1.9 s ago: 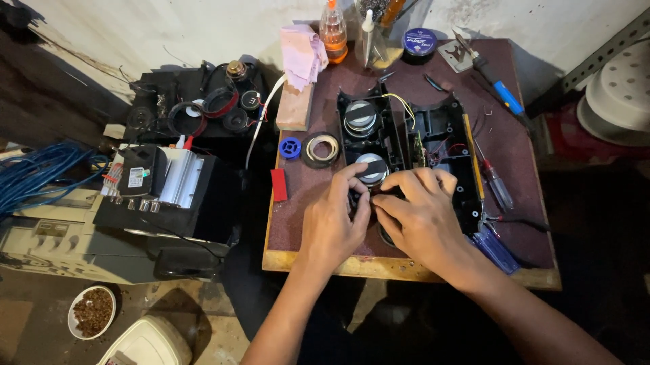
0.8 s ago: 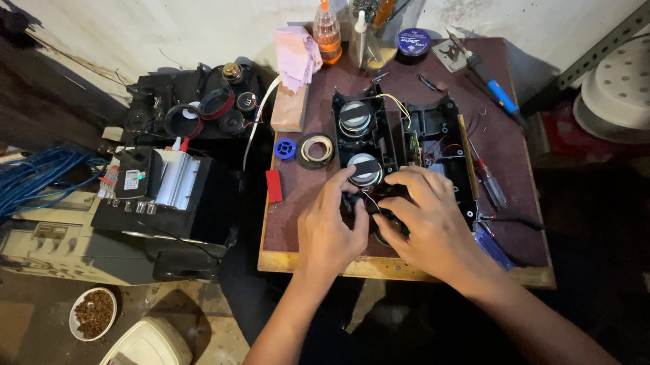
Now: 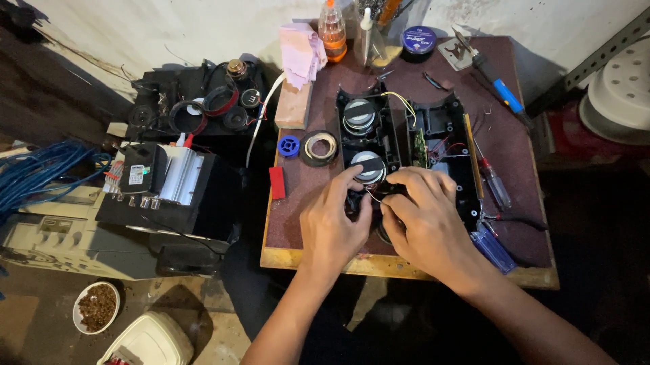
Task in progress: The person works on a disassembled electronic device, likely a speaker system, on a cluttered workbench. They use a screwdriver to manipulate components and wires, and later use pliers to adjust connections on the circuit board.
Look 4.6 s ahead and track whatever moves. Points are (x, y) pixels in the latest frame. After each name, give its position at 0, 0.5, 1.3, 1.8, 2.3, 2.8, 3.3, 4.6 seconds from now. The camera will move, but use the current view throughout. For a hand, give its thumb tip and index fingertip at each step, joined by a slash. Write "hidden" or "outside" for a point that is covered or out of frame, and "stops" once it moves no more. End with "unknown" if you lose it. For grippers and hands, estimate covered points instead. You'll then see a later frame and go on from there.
left hand: (367, 198)/(363, 171) (363, 194)/(362, 170) (359, 198)/(356, 163) (363, 199)/(358, 162) (363, 200)/(357, 162) (364, 197)/(355, 161) (362, 199)/(354, 159) (385, 208)/(364, 217)
right hand: (385, 204)/(387, 205) (382, 205)/(385, 204) (377, 204)/(380, 213) (373, 206)/(378, 215) (377, 211)/(381, 211) (375, 212)/(376, 216) (435, 187)/(437, 175) (499, 200)/(498, 186)

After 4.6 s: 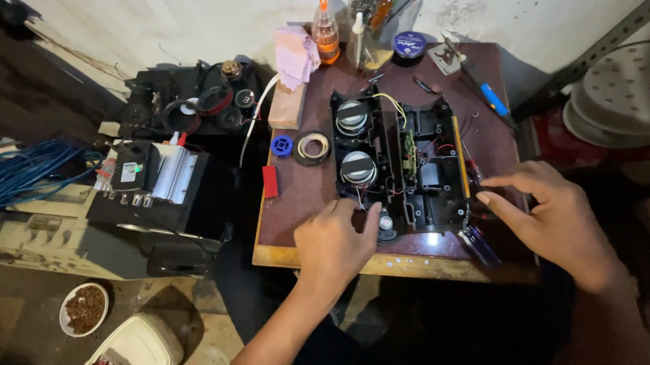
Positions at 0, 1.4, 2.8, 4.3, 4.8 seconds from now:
left hand: (376, 206)/(355, 215) (352, 217)/(341, 235) (351, 207)/(343, 204) (346, 211)/(346, 192) (353, 194)/(353, 182)
right hand: (485, 199)/(484, 186) (347, 184)/(362, 187) (363, 189)/(371, 191) (360, 186)/(373, 187) (363, 186)/(373, 185)

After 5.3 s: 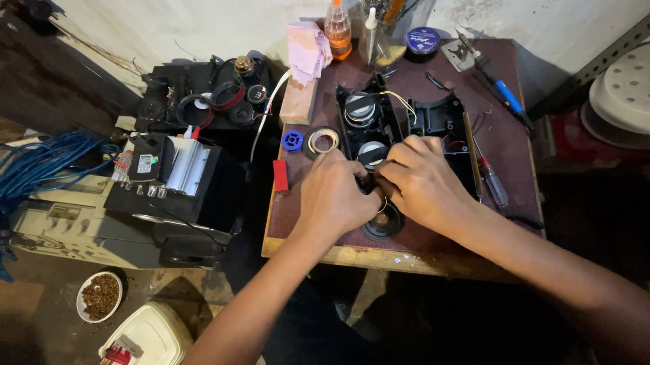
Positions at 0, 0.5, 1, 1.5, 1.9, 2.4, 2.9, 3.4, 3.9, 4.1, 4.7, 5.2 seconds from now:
black speaker housing half with green circuit board and yellow strip: (447, 151) (447, 151) (447, 151) (447, 151) (447, 151) (447, 151) (447, 151) (453, 154) (449, 154) (445, 140) (444, 133) (444, 133)
small round black speaker driver: (382, 219) (382, 219) (382, 219) (382, 219) (382, 219) (382, 219) (382, 219) (382, 219) (382, 219) (382, 219) (382, 219) (404, 217)
left hand: (372, 194)/(364, 180) (368, 192)/(363, 188) (367, 185)/(358, 186) (365, 184)/(362, 179) (364, 184)/(363, 184) (365, 183)/(364, 183) (369, 183)/(364, 182) (363, 176)/(366, 167) (365, 181)/(367, 178) (370, 188)/(372, 180) (359, 190)/(374, 180) (372, 203)/(379, 181)
right hand: (376, 174)/(385, 177) (381, 177)/(381, 178) (383, 181)/(384, 177) (380, 180)/(384, 177) (385, 185)/(385, 177) (386, 185)/(385, 176) (391, 183)/(387, 175) (435, 201)/(474, 147) (423, 214)/(474, 144) (434, 199)/(471, 126) (367, 243)/(402, 203) (406, 233)/(420, 214)

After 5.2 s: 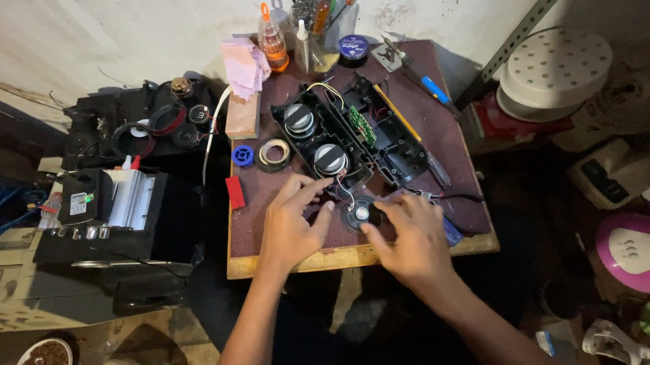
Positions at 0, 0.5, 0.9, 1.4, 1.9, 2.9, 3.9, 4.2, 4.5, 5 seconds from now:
small round black speaker driver: (362, 213) (362, 213) (362, 213) (363, 212) (367, 215) (383, 210) hidden hidden hidden hidden
left hand: (329, 204)/(332, 183) (338, 207)/(339, 189) (339, 203)/(340, 186) (341, 206)/(343, 190) (340, 206)/(342, 194) (338, 205)/(340, 192) (333, 177)/(342, 172) (343, 172)/(336, 189) (344, 168)/(338, 191) (352, 168)/(345, 180)
right hand: (366, 228)/(376, 207) (435, 234)/(445, 216) (373, 248)/(373, 224) (367, 240)/(379, 222) (350, 228)/(369, 203) (372, 213)/(381, 194) (362, 186)/(361, 181) (364, 185)/(361, 181) (367, 185)/(362, 183) (360, 186)/(360, 185)

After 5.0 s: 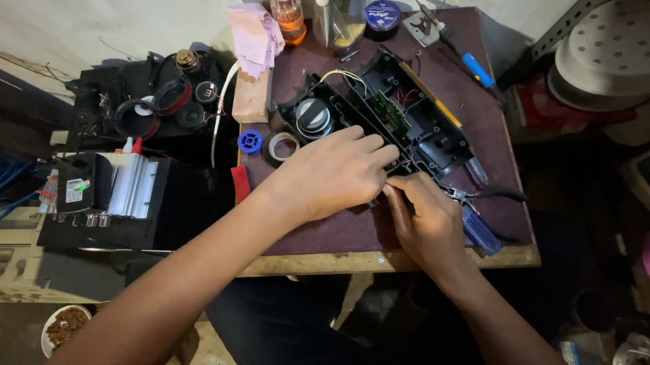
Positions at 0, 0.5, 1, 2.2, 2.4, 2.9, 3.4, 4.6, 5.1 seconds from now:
left hand: (373, 166)/(365, 180) (373, 168)/(363, 175) (371, 170)/(364, 176) (356, 169)/(357, 179) (360, 174)/(358, 180) (364, 178)/(364, 180) (367, 174)/(361, 182) (356, 176)/(362, 178) (351, 173)/(362, 173)

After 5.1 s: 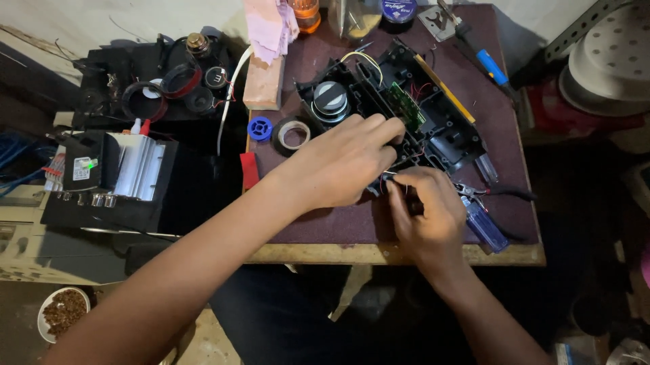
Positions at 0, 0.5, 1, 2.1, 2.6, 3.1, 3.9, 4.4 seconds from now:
left hand: (362, 164)/(374, 164) (366, 162)/(377, 164) (369, 161)/(373, 168) (382, 158)/(378, 164) (391, 160)/(382, 170) (385, 163)/(383, 160) stops
right hand: (389, 182)/(391, 178) (391, 167)/(392, 166) (391, 167)/(393, 166) (393, 172)/(393, 174) (393, 174)/(393, 176) (388, 179)/(391, 179) (382, 181)/(383, 181) (379, 182)/(381, 181)

